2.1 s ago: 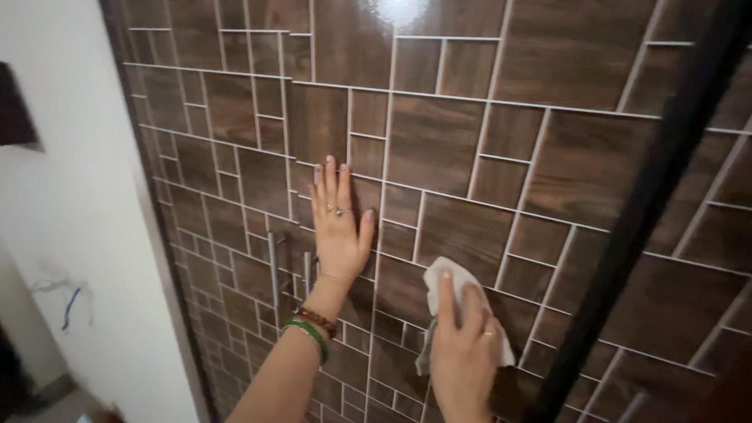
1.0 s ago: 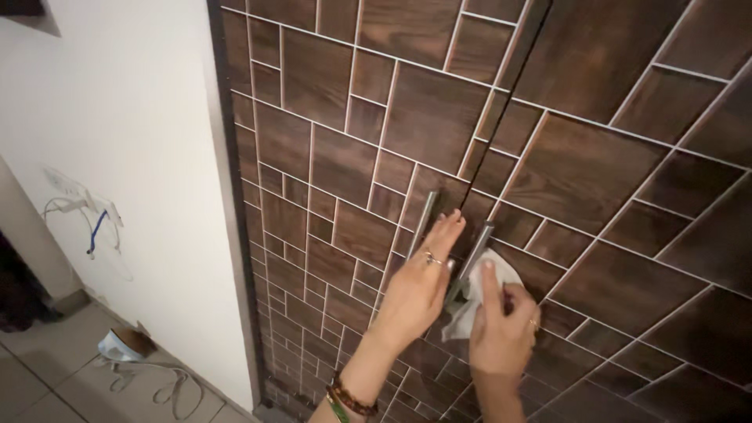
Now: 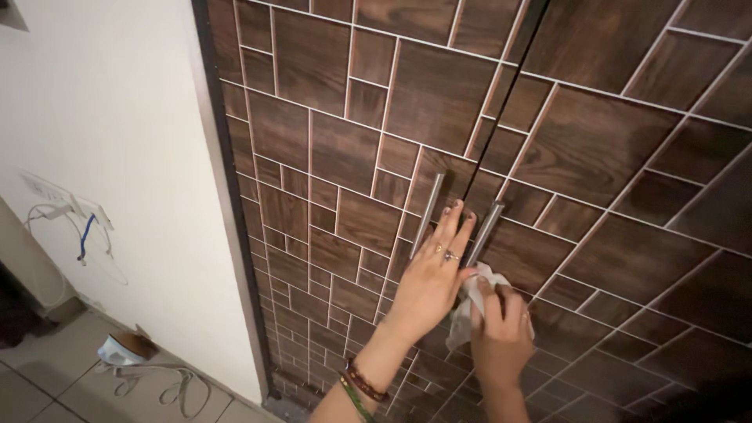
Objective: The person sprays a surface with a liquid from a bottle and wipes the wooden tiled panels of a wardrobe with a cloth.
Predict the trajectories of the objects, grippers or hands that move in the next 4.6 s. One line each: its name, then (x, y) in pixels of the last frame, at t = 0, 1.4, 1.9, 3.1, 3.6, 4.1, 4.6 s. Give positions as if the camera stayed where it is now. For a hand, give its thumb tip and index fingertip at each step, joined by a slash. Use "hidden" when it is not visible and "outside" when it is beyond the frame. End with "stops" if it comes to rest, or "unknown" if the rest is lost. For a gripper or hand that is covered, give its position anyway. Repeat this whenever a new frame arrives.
white cleaning cloth: (479, 303) (486, 314) (475, 329) (535, 287) (644, 364) (648, 230) (736, 327)
left hand: (477, 273)/(469, 217) (486, 276)/(462, 219) (473, 268)/(464, 219) (464, 272)/(458, 224) (466, 275)/(462, 227) (463, 274)/(465, 227) (456, 275)/(461, 227)
right hand: (475, 302)/(482, 278) (491, 303)/(509, 295) (487, 309)/(488, 293) (512, 289)/(502, 256) (581, 346)/(641, 339) (599, 217)/(611, 177) (690, 303)/outside

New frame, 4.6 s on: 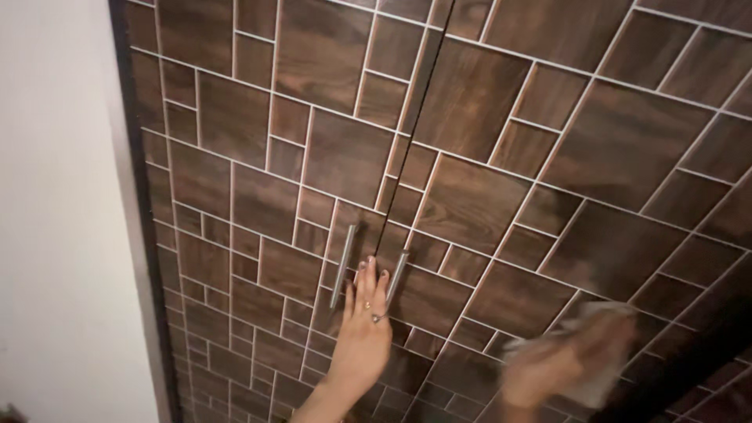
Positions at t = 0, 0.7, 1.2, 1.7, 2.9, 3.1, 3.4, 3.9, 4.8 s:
white cleaning cloth: (584, 350) (546, 127) (417, 172) (377, 251) (359, 237) (397, 187) (335, 267) (324, 307) (302, 220)
left hand: (377, 317)/(379, 272) (374, 259)/(370, 209) (348, 113)/(332, 65) (340, 121)/(330, 78) (318, 125)/(315, 68) (315, 126)/(313, 72) (304, 194)/(318, 154) (302, 203)/(319, 174) (210, 201)/(222, 180)
right hand: (552, 332)/(605, 311) (543, 109)/(542, 54) (401, 166)/(396, 117) (352, 264)/(359, 221) (355, 251)/(360, 221) (409, 205)/(418, 188) (351, 268)/(363, 253) (334, 309)/(350, 295) (306, 227)/(314, 204)

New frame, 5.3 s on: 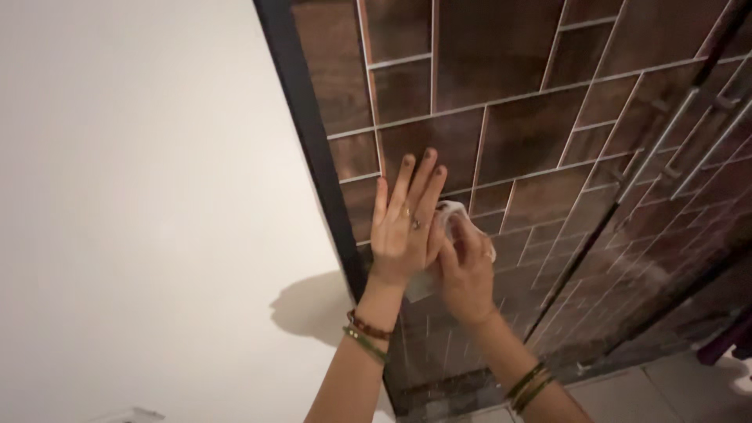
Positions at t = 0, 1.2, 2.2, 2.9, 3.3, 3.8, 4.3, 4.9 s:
white cleaning cloth: (456, 235) (527, 137) (616, 129) outside outside outside hidden hidden
left hand: (436, 206)/(436, 165) (420, 206)/(425, 169) (429, 159)/(440, 113) (416, 139)/(427, 105) (534, 59)/(551, 27) unknown
right hand: (438, 251)/(444, 221) (542, 132)/(576, 85) (609, 143)/(674, 81) outside outside unknown

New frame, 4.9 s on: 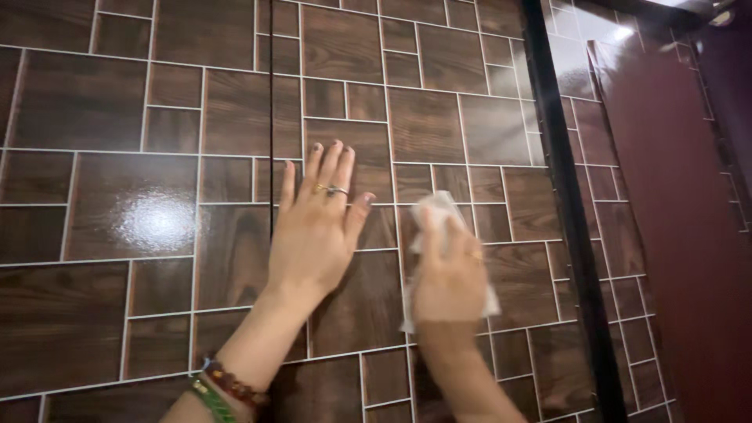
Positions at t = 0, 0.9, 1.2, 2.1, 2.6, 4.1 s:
white cleaning cloth: (447, 258) (407, 204) (359, 164) (376, 200) (475, 132) (544, 180)
left hand: (368, 199)/(345, 150) (360, 178)/(339, 136) (323, 148)/(304, 115) (328, 156)/(298, 119) (329, 156)/(305, 118) (338, 171)/(303, 125)
right hand: (428, 256)/(432, 210) (393, 193)/(400, 160) (320, 158)/(319, 130) (343, 188)/(349, 148) (468, 126)/(454, 84) (530, 156)/(529, 131)

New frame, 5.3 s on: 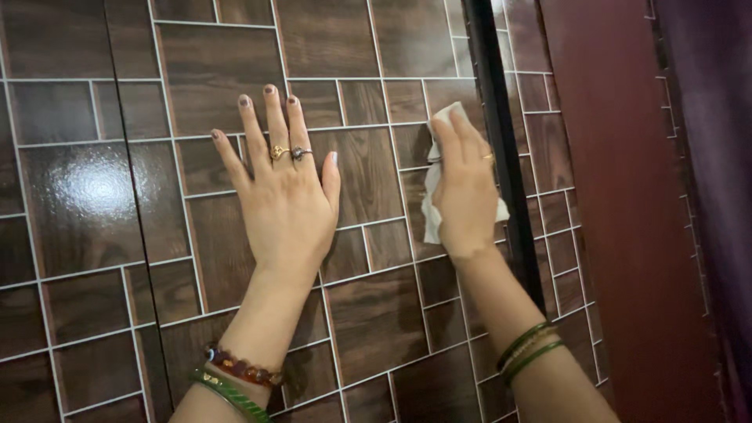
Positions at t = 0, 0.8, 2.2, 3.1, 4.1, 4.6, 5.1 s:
white cleaning cloth: (456, 176) (461, 344) (357, 412) (241, 248) outside outside outside
left hand: (334, 154)/(288, 100) (326, 155)/(280, 102) (324, 174)/(276, 118) (178, 193)/(182, 134) outside outside outside
right hand: (449, 165)/(437, 120) (461, 343)/(463, 295) (352, 422)/(347, 362) (199, 251)/(186, 193) outside outside outside

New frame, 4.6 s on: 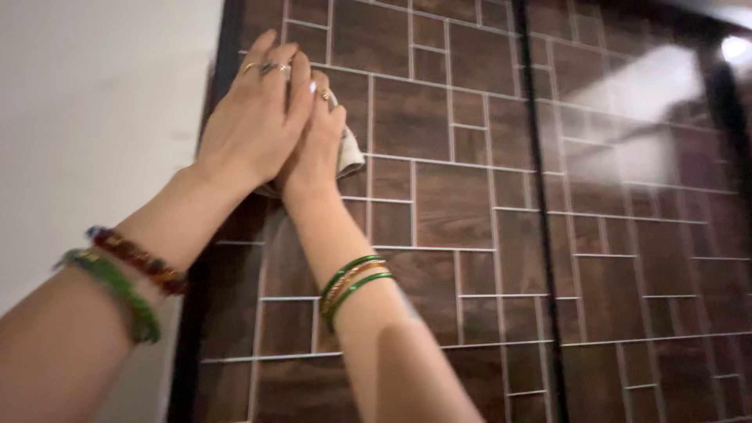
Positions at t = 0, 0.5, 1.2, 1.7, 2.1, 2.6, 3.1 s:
white cleaning cloth: (333, 143) (329, 116) (348, 120) (395, 97) (453, 145) (353, 153) (466, 131)
left hand: (302, 87)/(290, 52) (293, 71)/(273, 40) (296, 88)/(280, 42) (306, 103)/(289, 71) (305, 111)/(289, 87) (297, 113)/(283, 84) (298, 118)/(279, 82)
right hand: (278, 103)/(289, 65) (263, 102)/(269, 62) (277, 87)/(280, 43) (379, 63)/(378, 53) (447, 115)/(450, 94) (310, 128)/(314, 101) (455, 118)/(444, 66)

